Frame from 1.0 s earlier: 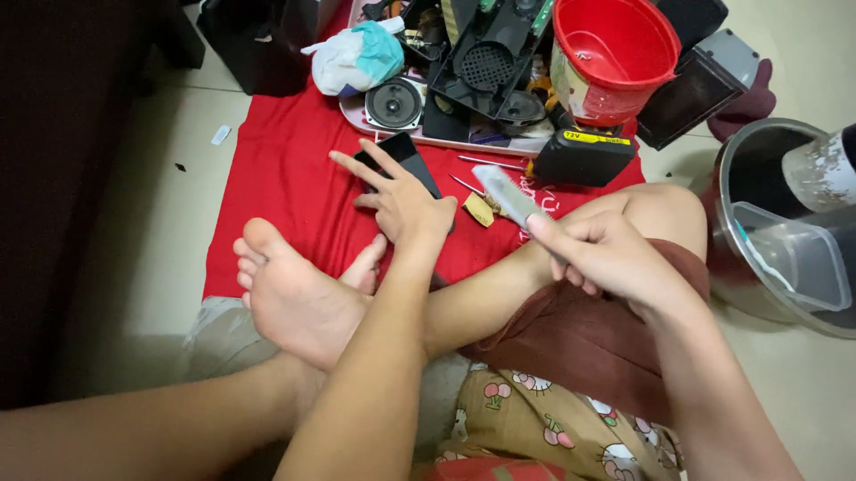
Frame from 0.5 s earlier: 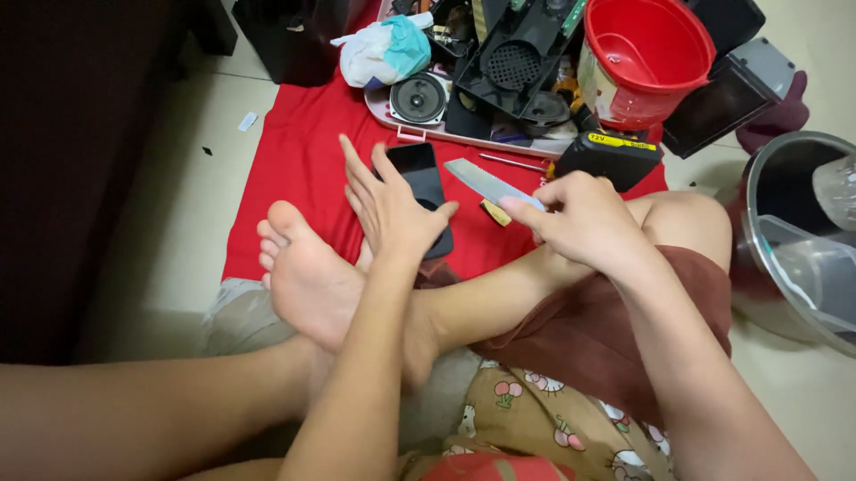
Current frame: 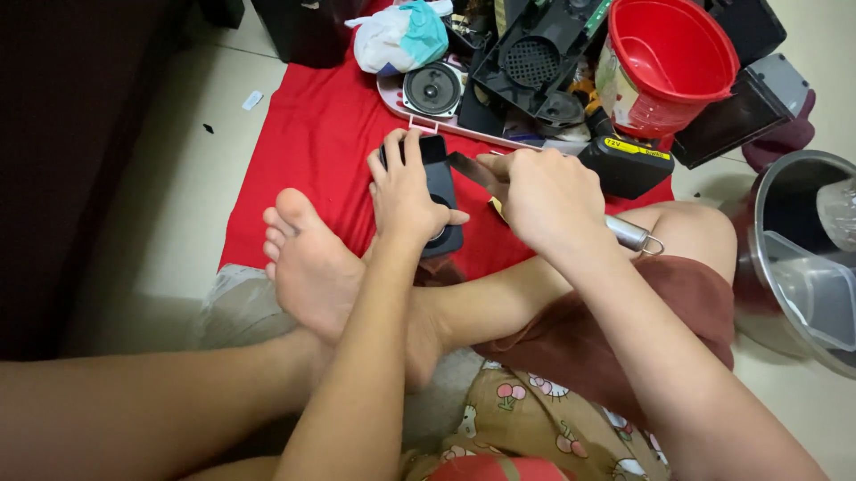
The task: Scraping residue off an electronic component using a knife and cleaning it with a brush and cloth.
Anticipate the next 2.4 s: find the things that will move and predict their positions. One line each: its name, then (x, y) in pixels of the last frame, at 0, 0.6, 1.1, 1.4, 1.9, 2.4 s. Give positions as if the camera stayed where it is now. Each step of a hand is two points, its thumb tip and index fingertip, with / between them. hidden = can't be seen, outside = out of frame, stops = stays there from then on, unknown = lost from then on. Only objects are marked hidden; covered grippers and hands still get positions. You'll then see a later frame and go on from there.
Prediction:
knife with steel handle: (551, 202) (559, 189) (542, 196) (550, 211) (550, 198) (549, 169)
right hand: (496, 196)/(485, 173) (507, 190)/(499, 177) (492, 172)/(492, 185) (506, 197)/(508, 202) (503, 181)/(504, 185) (489, 157)/(489, 165)

